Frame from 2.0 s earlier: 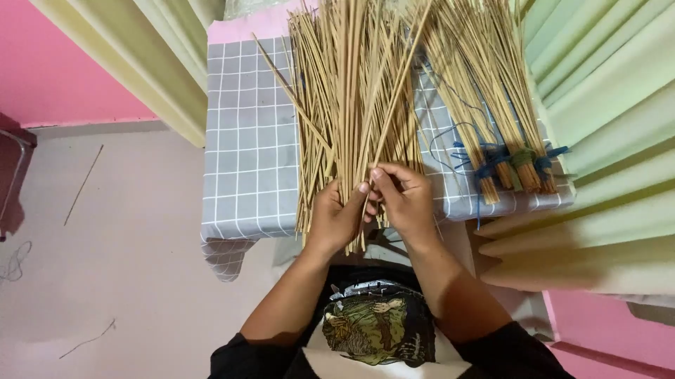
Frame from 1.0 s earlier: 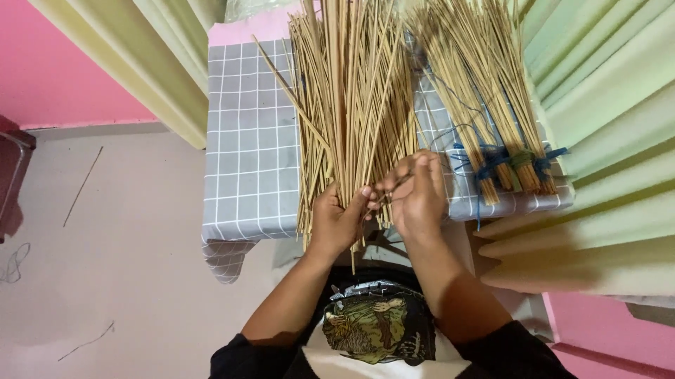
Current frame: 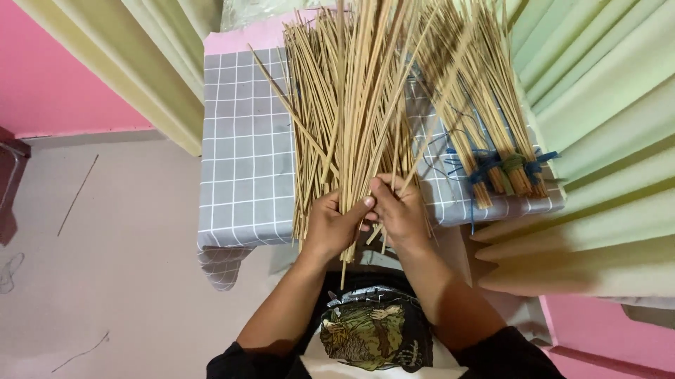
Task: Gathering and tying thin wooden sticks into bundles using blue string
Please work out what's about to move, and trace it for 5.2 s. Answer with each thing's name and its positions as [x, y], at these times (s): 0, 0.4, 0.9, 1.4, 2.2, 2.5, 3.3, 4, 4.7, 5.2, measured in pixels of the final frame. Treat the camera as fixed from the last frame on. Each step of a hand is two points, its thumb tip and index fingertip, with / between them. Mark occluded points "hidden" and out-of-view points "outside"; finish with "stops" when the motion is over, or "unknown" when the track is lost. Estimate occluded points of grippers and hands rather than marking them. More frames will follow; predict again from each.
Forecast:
bunch of thin wooden sticks: [361, 118] [345, 120] [360, 123] [350, 121] [350, 124] [350, 126] [365, 127] [288, 116] [342, 126] [331, 127]
bunch of thin wooden sticks: [435, 121] [454, 123] [440, 125] [436, 141] [437, 123] [466, 142] [443, 136] [468, 90] [431, 121] [465, 126]
left hand: [369, 200]/[367, 203] [360, 194]/[360, 201] [371, 197]/[369, 209] [366, 199]/[362, 209] [366, 198]/[364, 213] [365, 200]/[360, 215] [370, 200]/[362, 219] [324, 177]/[328, 198] [352, 191]/[358, 201] [349, 191]/[357, 199]
right hand: [374, 179]/[374, 181] [410, 167]/[399, 168] [379, 176]/[372, 179] [409, 160]/[398, 162] [379, 176]/[375, 176] [403, 168]/[395, 165] [380, 177]/[376, 181] [430, 134]/[432, 157] [376, 172]/[366, 176] [407, 160]/[392, 170]

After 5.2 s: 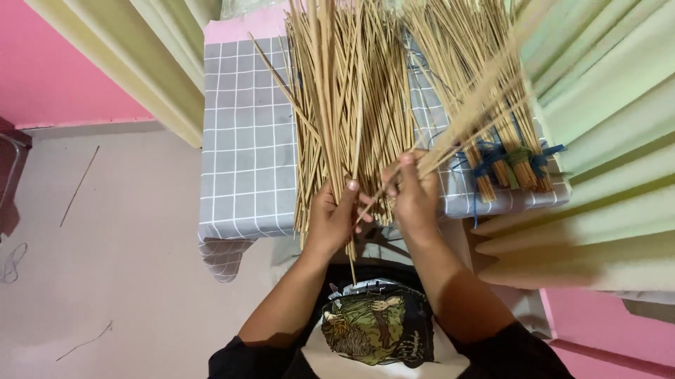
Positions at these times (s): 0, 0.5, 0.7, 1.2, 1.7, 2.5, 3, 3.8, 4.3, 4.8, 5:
bunch of thin wooden sticks: [330, 116] [338, 113] [331, 112] [367, 113] [356, 114] [349, 118] [364, 115] [363, 112] [367, 116] [372, 120] [354, 119]
bunch of thin wooden sticks: [469, 114] [456, 111] [470, 110] [442, 111] [476, 116] [434, 114] [441, 113] [441, 111] [437, 112] [437, 115] [431, 112]
left hand: [349, 182]/[357, 190] [353, 183]/[360, 194] [346, 181]/[356, 197] [363, 189]/[370, 197] [357, 186]/[363, 197] [359, 187]/[365, 203] [362, 191]/[363, 207] [359, 185]/[361, 204] [362, 187]/[362, 216] [366, 193]/[358, 225] [358, 187]/[364, 216]
right hand: [409, 150]/[393, 160] [395, 158]/[382, 168] [420, 150]/[400, 157] [370, 168]/[366, 166] [411, 150]/[397, 154] [389, 159]/[375, 171] [374, 166]/[366, 172] [378, 165]/[375, 164] [376, 163]/[370, 170] [375, 172]/[375, 170] [382, 164]/[379, 165]

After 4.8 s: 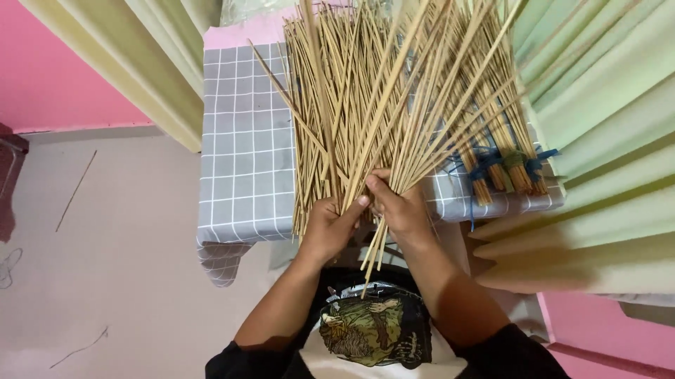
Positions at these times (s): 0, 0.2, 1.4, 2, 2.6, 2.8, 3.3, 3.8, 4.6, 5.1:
bunch of thin wooden sticks: [371, 126] [354, 125] [371, 131] [374, 131] [344, 124] [358, 124] [332, 124] [331, 125] [342, 125] [342, 121]
bunch of thin wooden sticks: [435, 121] [429, 118] [429, 123] [427, 123] [435, 112] [424, 115] [480, 118] [488, 118] [476, 121] [468, 121]
left hand: [366, 197]/[358, 229] [358, 191]/[363, 220] [360, 199]/[356, 229] [363, 200]/[356, 227] [347, 190]/[362, 214] [358, 194]/[360, 228] [341, 190]/[360, 207] [340, 192]/[360, 206] [344, 193]/[363, 210] [345, 194]/[365, 210]
right hand: [375, 177]/[374, 175] [382, 169]/[379, 170] [369, 179]/[366, 179] [369, 183]/[369, 187] [382, 169]/[379, 163] [365, 183]/[365, 186] [417, 162]/[414, 163] [421, 163]/[419, 162] [418, 164]/[410, 162] [414, 167]/[407, 162]

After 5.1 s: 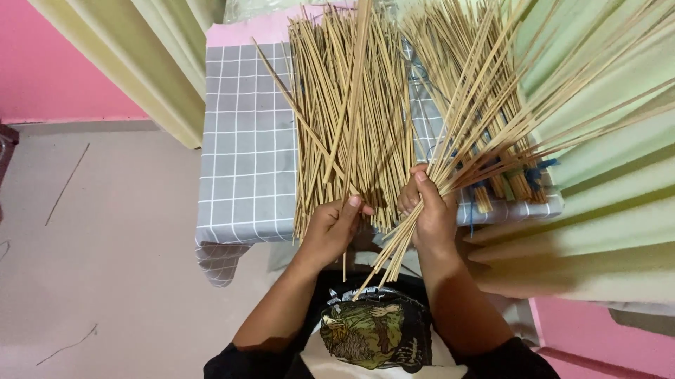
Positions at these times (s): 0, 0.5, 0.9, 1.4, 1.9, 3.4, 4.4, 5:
bunch of thin wooden sticks: [352, 126] [377, 135] [368, 128] hidden hidden hidden hidden hidden
bunch of thin wooden sticks: [477, 132] [453, 137] [472, 124] [460, 128] [452, 114] [449, 101] [462, 93] [494, 75]
left hand: [352, 198]/[371, 215] [365, 206]/[375, 228] [345, 196]/[365, 217] [358, 200]/[368, 217] [373, 217]/[368, 207] [378, 195]/[371, 194] [366, 190]/[360, 196] [308, 170]/[306, 170]
right hand: [421, 175]/[414, 169] [394, 183]/[383, 187] [410, 172]/[396, 177] [393, 177]/[388, 180] [388, 179]/[398, 164] [388, 157]/[384, 168] [395, 142]/[391, 130] [427, 135]/[425, 142]

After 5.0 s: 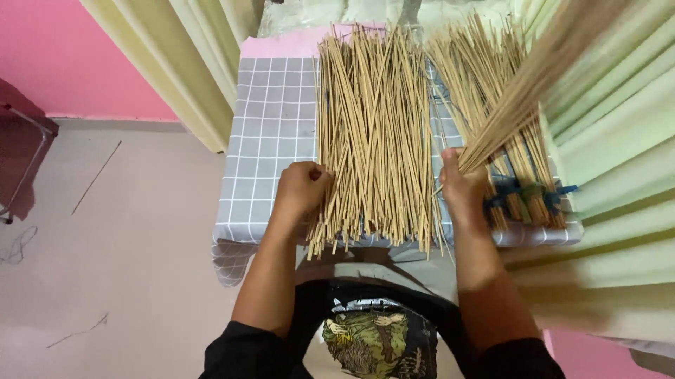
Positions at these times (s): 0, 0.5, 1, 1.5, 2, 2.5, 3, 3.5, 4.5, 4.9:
bunch of thin wooden sticks: [519, 93] [468, 106] [529, 100] [546, 106] [496, 94] [449, 99] [500, 120] [483, 106] [519, 101] [499, 110]
thin curved wooden stick: hidden hidden hidden hidden [274, 134] [284, 135] [287, 137] [288, 140] hidden hidden
single thin wooden stick: hidden hidden hidden [321, 130] [312, 111] [402, 139] [377, 111] [430, 107] hidden hidden
left hand: [328, 176]/[326, 177] [389, 211]/[389, 208] [328, 187]/[327, 186] [293, 200]/[293, 198] [272, 207]/[274, 208] [365, 187]/[368, 185] [360, 184]/[365, 184] [388, 203]/[392, 201] [301, 174]/[305, 179] [368, 194]/[374, 193]
right hand: [448, 149]/[445, 155] [400, 171]/[395, 181] [464, 146]/[458, 149] [468, 147]/[460, 153] [429, 152]/[422, 159] [392, 162]/[384, 171] [420, 148]/[412, 143] [409, 160]/[394, 161] [457, 152]/[454, 160] [418, 175]/[431, 145]

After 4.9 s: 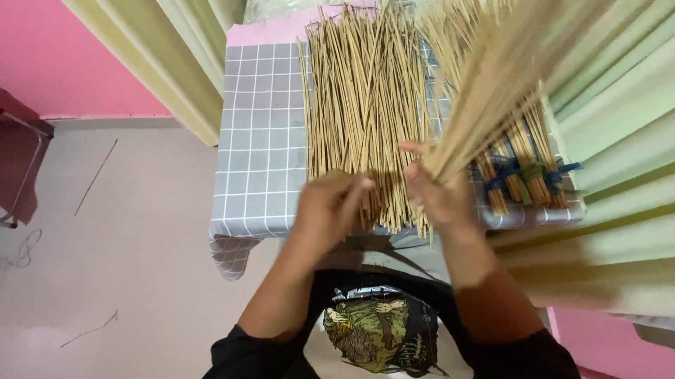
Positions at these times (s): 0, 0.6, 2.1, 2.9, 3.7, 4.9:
bunch of thin wooden sticks: [490, 89] [570, 82] [499, 83] [385, 85] [439, 85] [494, 87]
single thin wooden stick: [306, 111] [306, 111] [296, 95] [338, 99] [364, 98] [351, 102]
left hand: [361, 183]/[367, 183] [308, 177]/[297, 179] [284, 170]/[284, 167] [325, 157]/[326, 152] [354, 164]/[352, 156] [362, 178]/[359, 168]
right hand: [410, 162]/[423, 131] [485, 119]/[483, 122] [447, 147]/[443, 148] [357, 162]/[363, 166] [373, 149]/[368, 141] [414, 151]/[416, 148]

